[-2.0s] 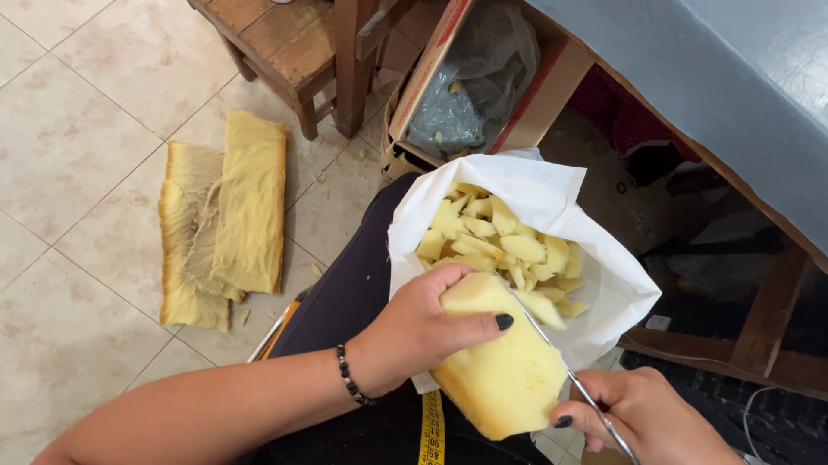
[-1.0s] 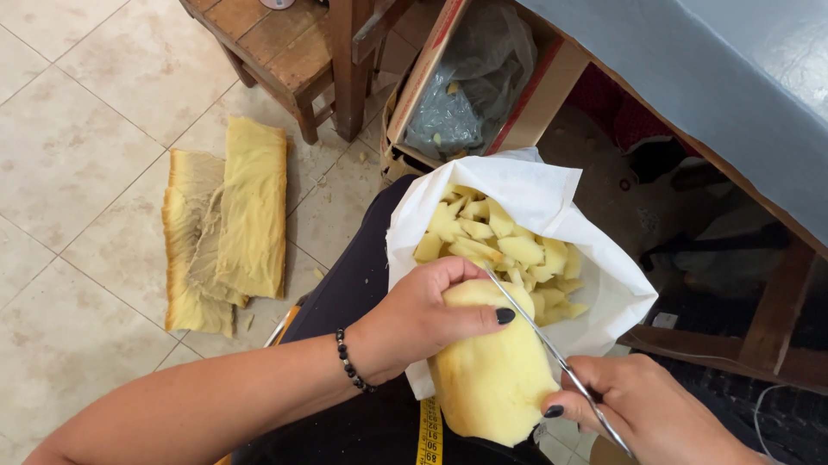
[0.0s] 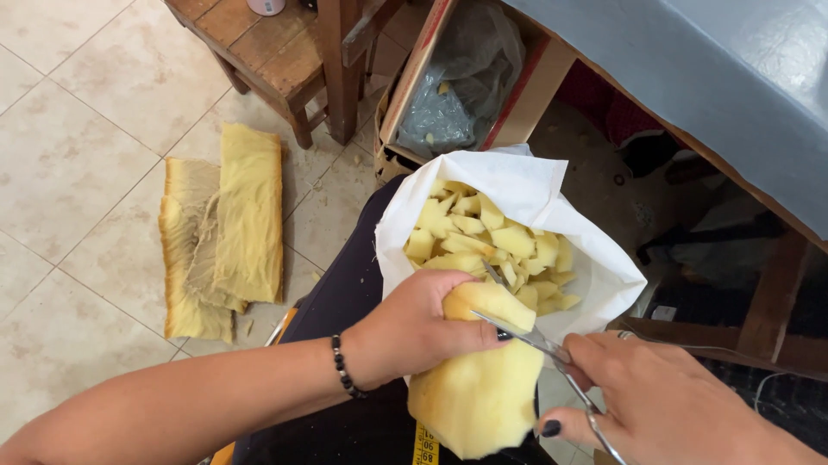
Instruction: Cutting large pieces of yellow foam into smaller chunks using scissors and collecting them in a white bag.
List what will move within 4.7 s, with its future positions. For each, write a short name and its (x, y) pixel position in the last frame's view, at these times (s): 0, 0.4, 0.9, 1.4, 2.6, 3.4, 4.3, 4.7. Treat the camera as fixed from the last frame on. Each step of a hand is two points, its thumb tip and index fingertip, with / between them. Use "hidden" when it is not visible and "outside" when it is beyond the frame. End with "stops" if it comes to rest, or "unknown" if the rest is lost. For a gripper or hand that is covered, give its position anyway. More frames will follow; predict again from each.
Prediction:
thick yellow foam piece: (479, 372) (476, 365) (475, 360) (478, 359) (478, 363) (472, 368) (459, 355) (470, 360)
metal scissors: (554, 353) (552, 353) (594, 386) (553, 365) (561, 355) (545, 354) (584, 392) (549, 369)
left hand: (500, 339)/(508, 317) (505, 323)/(499, 314) (487, 337)/(474, 293) (499, 323)/(481, 288) (492, 345)/(479, 298) (506, 342)/(510, 334) (473, 347)/(462, 297) (488, 344)/(475, 303)
right hand: (538, 419)/(587, 389) (541, 392)/(562, 409) (565, 413)/(598, 436) (540, 394)/(545, 423) (544, 390)/(595, 405) (535, 408)/(580, 396) (562, 423)/(578, 433) (536, 406)/(576, 424)

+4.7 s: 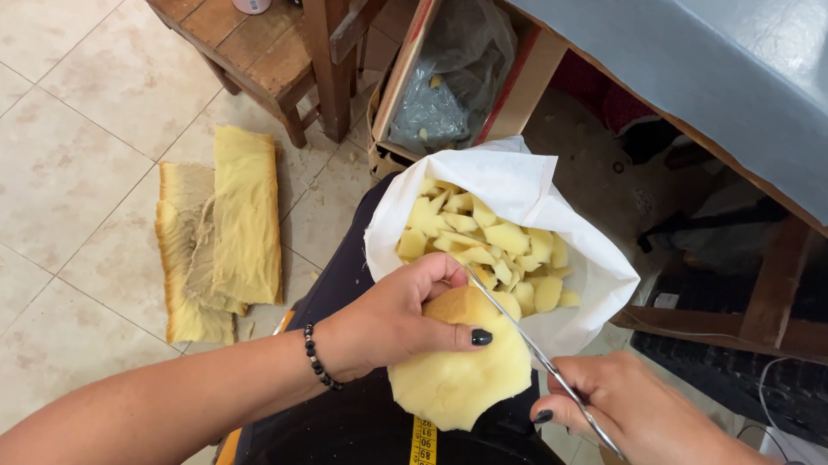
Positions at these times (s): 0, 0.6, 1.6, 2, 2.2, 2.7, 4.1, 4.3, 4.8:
thick yellow foam piece: (463, 358) (452, 362) (467, 369) (456, 351) (466, 357) (468, 363) (475, 370) (467, 365) (460, 343)
metal scissors: (546, 363) (571, 370) (560, 352) (573, 344) (554, 346) (550, 354) (555, 360) (567, 361) (577, 370)
left hand: (481, 342)/(468, 300) (453, 355)/(460, 288) (494, 341)/(500, 317) (459, 339)/(484, 281) (468, 346)/(492, 297) (478, 332)/(470, 329) (484, 340)/(469, 338) (479, 339)/(470, 335) (457, 335)/(476, 281)
right hand: (533, 401)/(574, 417) (555, 420)/(570, 408) (547, 395)/(593, 406) (576, 415)/(608, 379) (549, 414)/(590, 374) (539, 397)/(598, 395) (552, 404)/(573, 412) (557, 398)/(595, 419) (560, 415)/(575, 409)

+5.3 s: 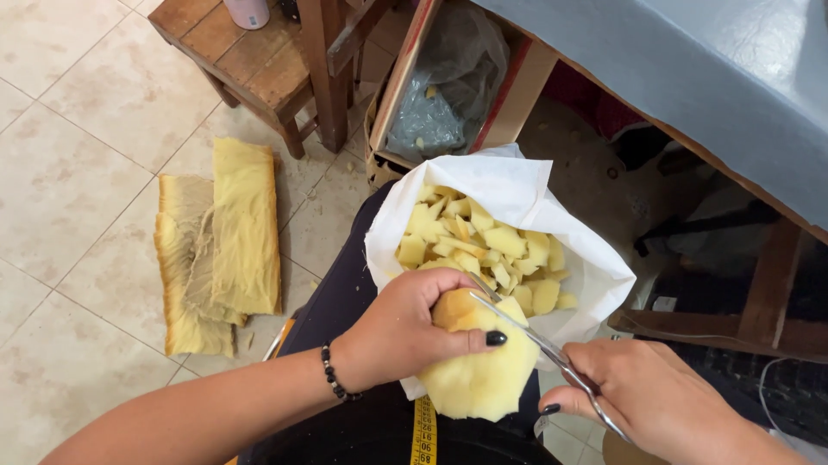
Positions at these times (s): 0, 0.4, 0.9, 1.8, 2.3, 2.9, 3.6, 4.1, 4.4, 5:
thick yellow foam piece: (479, 354) (466, 349) (472, 366) (473, 340) (483, 349) (483, 372) (474, 354) (469, 347) (465, 330) (468, 334)
metal scissors: (551, 353) (551, 356) (547, 368) (567, 362) (525, 357) (523, 363) (515, 349) (528, 351) (559, 348) (534, 358)
left hand: (490, 346)/(487, 305) (480, 336)/(470, 306) (489, 358)/(487, 330) (476, 332)/(453, 294) (487, 341)/(470, 300) (493, 357)/(487, 328) (486, 343)/(485, 301) (488, 323)/(476, 295) (473, 332)/(478, 277) (470, 326)/(465, 284)
right hand: (545, 401)/(601, 392) (549, 402)/(585, 420) (534, 420)/(572, 421) (562, 416)/(575, 406) (511, 411)/(547, 390) (511, 423)/(547, 388) (503, 414)/(543, 363) (515, 394)/(565, 411) (560, 390)/(571, 401) (526, 399)/(554, 399)

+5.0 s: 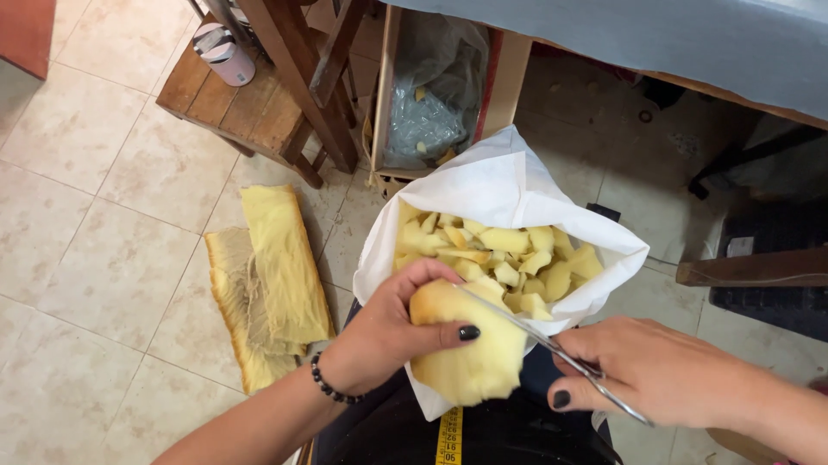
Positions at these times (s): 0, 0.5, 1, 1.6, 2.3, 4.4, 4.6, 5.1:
thick yellow foam piece: (468, 341) (458, 344) (452, 347) (416, 374) (426, 380) hidden hidden hidden
metal scissors: (554, 349) (554, 345) (562, 329) (615, 335) (534, 258) hidden hidden hidden
white bag of foam chunks: (495, 245) (495, 245) (495, 245) (495, 245) (503, 233) (502, 271) (502, 271) (494, 274)
left hand: (468, 333)/(457, 289) (462, 319)/(461, 297) (462, 327)/(467, 296) (435, 379)/(459, 325) (436, 378)/(476, 335) (420, 262)/(440, 247) (431, 272)/(460, 262) (380, 253)/(398, 236)
right hand: (549, 395)/(585, 387) (550, 393)/(610, 399) (553, 365)/(612, 382) (593, 387)/(572, 328) (506, 290)/(508, 287) unknown

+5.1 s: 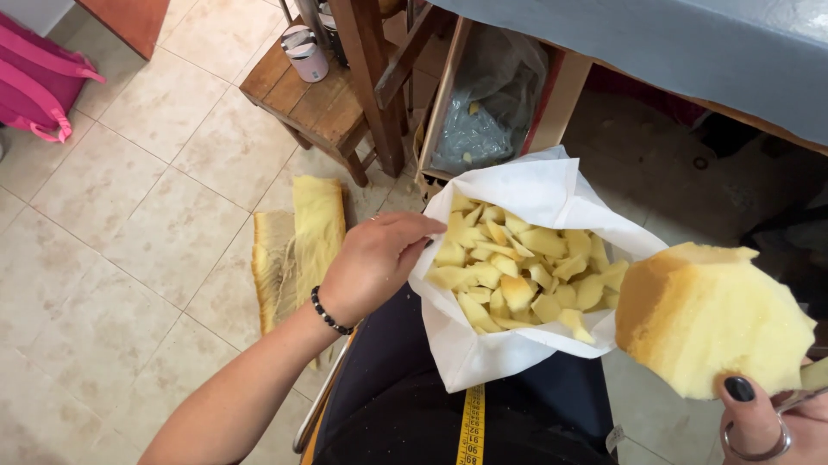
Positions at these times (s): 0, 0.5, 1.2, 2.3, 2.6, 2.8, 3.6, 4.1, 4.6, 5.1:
thick yellow foam piece: hidden (738, 310) (787, 327) (757, 315) (683, 290) (671, 284) (690, 292) (691, 295) (689, 296) (690, 303)
metal scissors: hidden (804, 399) outside outside (809, 345) (797, 344) (804, 353) (788, 360) (786, 362) (790, 369)
white bag of foam chunks: (524, 265) (510, 255) (501, 281) (477, 269) stops
left hand: (421, 234)/(439, 220) (395, 231)/(416, 216) (521, 143)/(549, 155) (493, 271)/(496, 294) (532, 306)/(525, 291) (504, 258)/(532, 257) (534, 325)/(536, 292) (411, 321)/(470, 304) (513, 280)/(523, 289) (474, 278)/(492, 274)

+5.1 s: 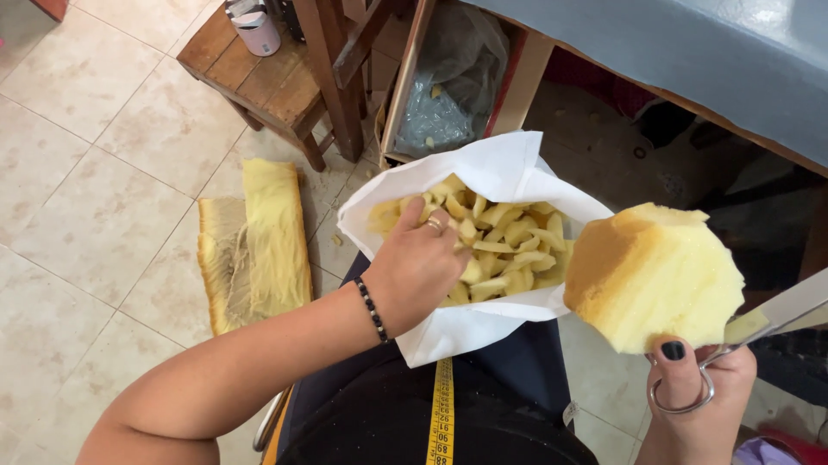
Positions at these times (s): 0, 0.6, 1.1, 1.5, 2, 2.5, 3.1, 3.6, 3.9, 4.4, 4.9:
thick yellow foam piece: (653, 278) (644, 278) (620, 211) (470, 213) (485, 252) (440, 318) (460, 319) (461, 310) (453, 314) (473, 341) (467, 333)
metal scissors: (740, 333) (732, 333) (655, 230) (527, 232) (573, 270) (558, 360) (517, 333) (527, 333) (551, 317) (534, 319) (544, 317)
white bag of foam chunks: (474, 243) (474, 243) (471, 239) (496, 231) stops
left hand: (449, 260)/(466, 256) (457, 266)/(477, 251) (464, 355)/(461, 328) (444, 341)/(418, 346) (467, 348)/(439, 198) (442, 336)/(439, 250) (460, 312)/(447, 286) (464, 297)/(462, 246) (452, 299)/(452, 257) (477, 313)/(474, 314) (473, 306)/(476, 292)
right hand: (668, 333)/(648, 339) (660, 334)/(648, 307) (600, 286)/(577, 256) (486, 254)/(463, 267) (510, 304)/(505, 294) (527, 410)/(537, 357) (499, 378)/(532, 375) (519, 372)/(534, 390) (551, 368)/(570, 374) (542, 374)/(570, 352) (548, 362)/(565, 379)

